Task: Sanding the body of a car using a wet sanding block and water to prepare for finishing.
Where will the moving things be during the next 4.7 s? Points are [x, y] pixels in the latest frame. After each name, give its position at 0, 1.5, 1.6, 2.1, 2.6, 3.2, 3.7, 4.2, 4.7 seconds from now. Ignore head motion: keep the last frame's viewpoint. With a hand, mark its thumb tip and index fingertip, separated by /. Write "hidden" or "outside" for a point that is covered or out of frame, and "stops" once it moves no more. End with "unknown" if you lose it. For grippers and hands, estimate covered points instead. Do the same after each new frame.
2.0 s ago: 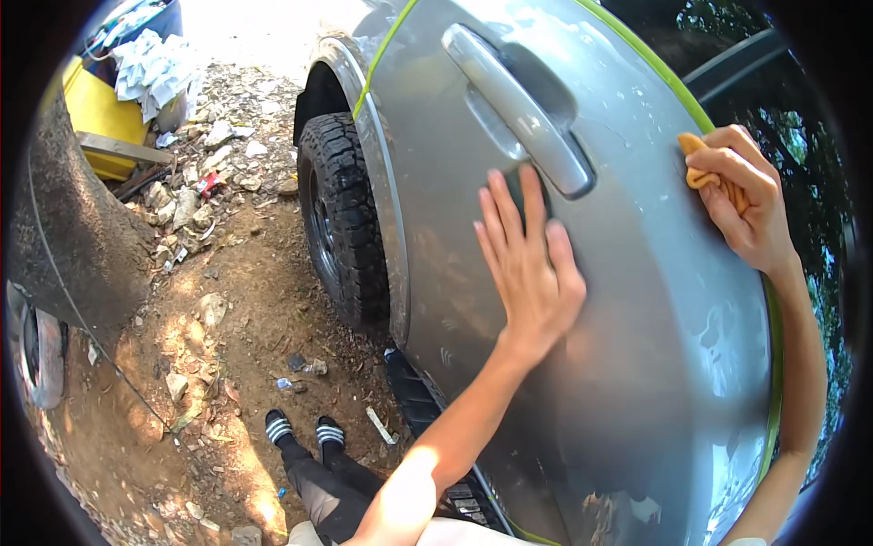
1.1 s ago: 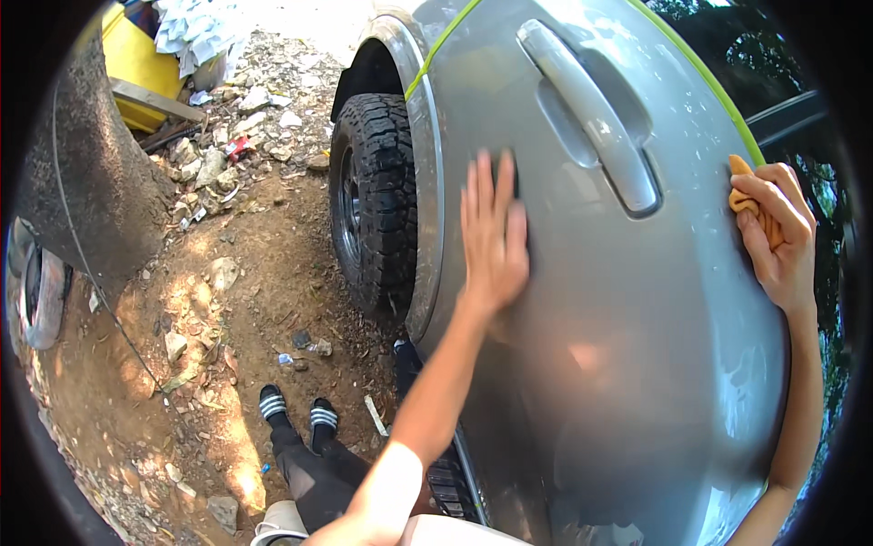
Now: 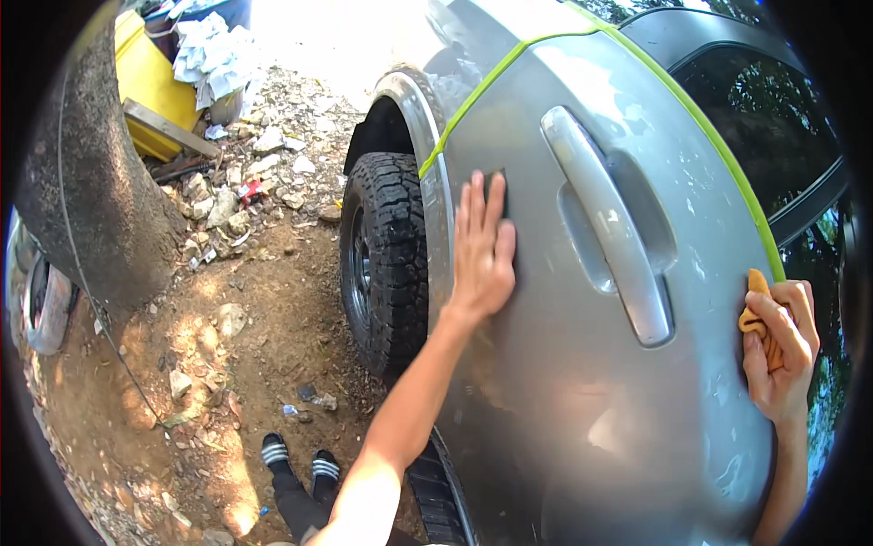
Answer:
dark sanding block: [491, 195] [550, 214] [503, 144] [500, 241] [458, 190] [457, 220] [508, 247] [584, 316] [679, 362]
orange cloth: [760, 321] [756, 318] [753, 310] [763, 323] [766, 326] [780, 308] [750, 278] hidden hidden
left hand: [506, 223]/[498, 176] [572, 251]/[565, 201] [544, 194]/[531, 144] [504, 254]/[496, 208] [447, 170]/[451, 162] [460, 265]/[454, 220] [531, 297]/[512, 242] [612, 376]/[603, 318] [670, 436]/[694, 376]
right hand: [760, 335]/[759, 299] [755, 330]/[753, 297] [754, 330]/[753, 300] [748, 329]/[759, 309] [755, 332]/[762, 303] [774, 317]/[775, 287] [764, 309]/[754, 305] [710, 196]/[715, 199] [740, 281]/[746, 286]

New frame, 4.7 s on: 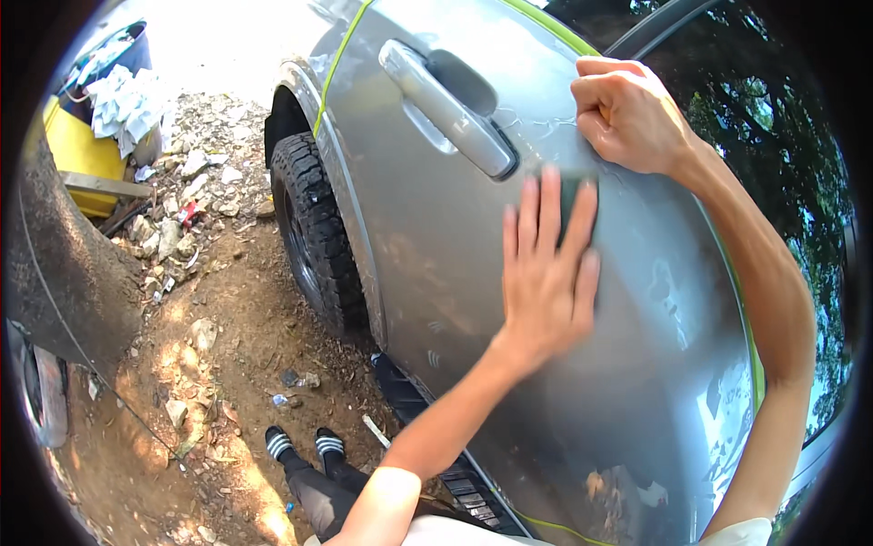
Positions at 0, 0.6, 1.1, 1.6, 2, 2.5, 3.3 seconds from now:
dark sanding block: [570, 205] [465, 224] [364, 70] [342, 90] [364, 91] [407, 48] [379, 78]
orange cloth: hidden [675, 118] [675, 119] [681, 126] [691, 137] [728, 166] [713, 147]
left hand: [597, 281]/[590, 213] [475, 236]/[463, 185] [390, 94]/[375, 64] [373, 115]/[357, 87] [372, 107]/[371, 68] [390, 96]/[412, 58] [407, 118]/[399, 77]
right hand: [601, 116]/[610, 118] [662, 127]/[652, 109] [664, 124]/[658, 106] [674, 132]/[668, 114] [687, 144]/[680, 123] [725, 175]/[722, 148] [719, 160]/[713, 135]

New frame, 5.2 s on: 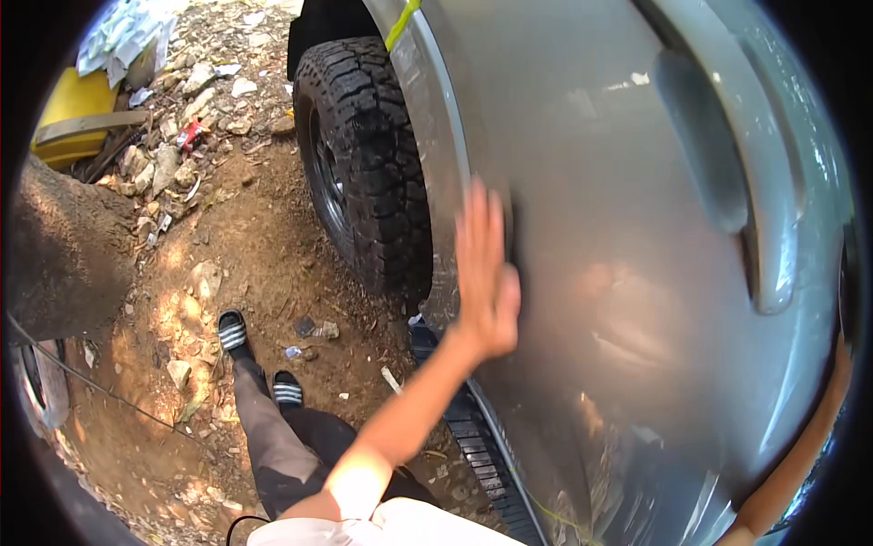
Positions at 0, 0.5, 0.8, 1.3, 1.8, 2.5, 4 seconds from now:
dark sanding block: [505, 229] [464, 332] [499, 121] [593, 193] [554, 83] outside outside
orange cloth: hidden hidden hidden [840, 259] [837, 271] [823, 312] hidden
left hand: [503, 259]/[482, 190] [480, 347]/[466, 297] [504, 215]/[490, 129] [625, 206]/[599, 113] [585, 114]/[555, 30] [457, 42]/outside outside

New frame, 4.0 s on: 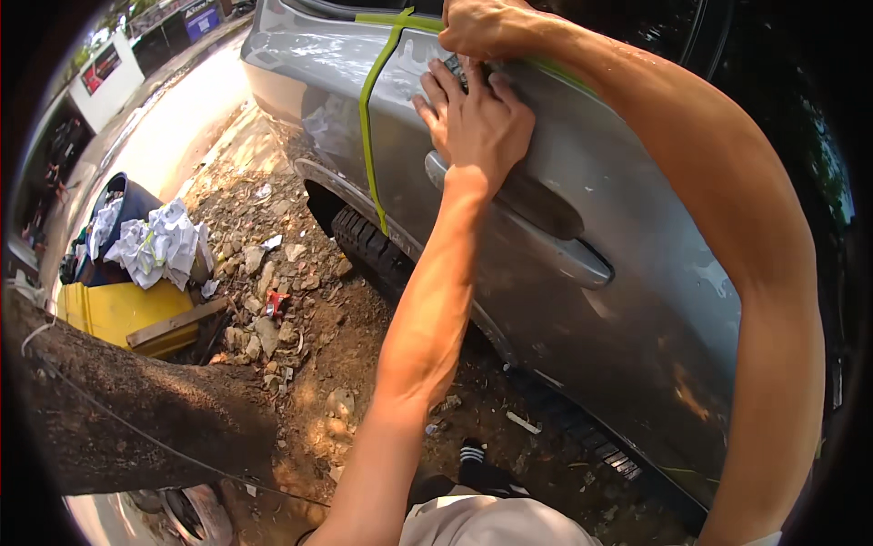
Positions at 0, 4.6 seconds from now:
dark sanding block: [458, 74] [561, 274]
left hand: [508, 77]/[464, 47] [586, 297]/[553, 261]
right hand: [459, 33]/[466, 33] [817, 289]/[821, 272]

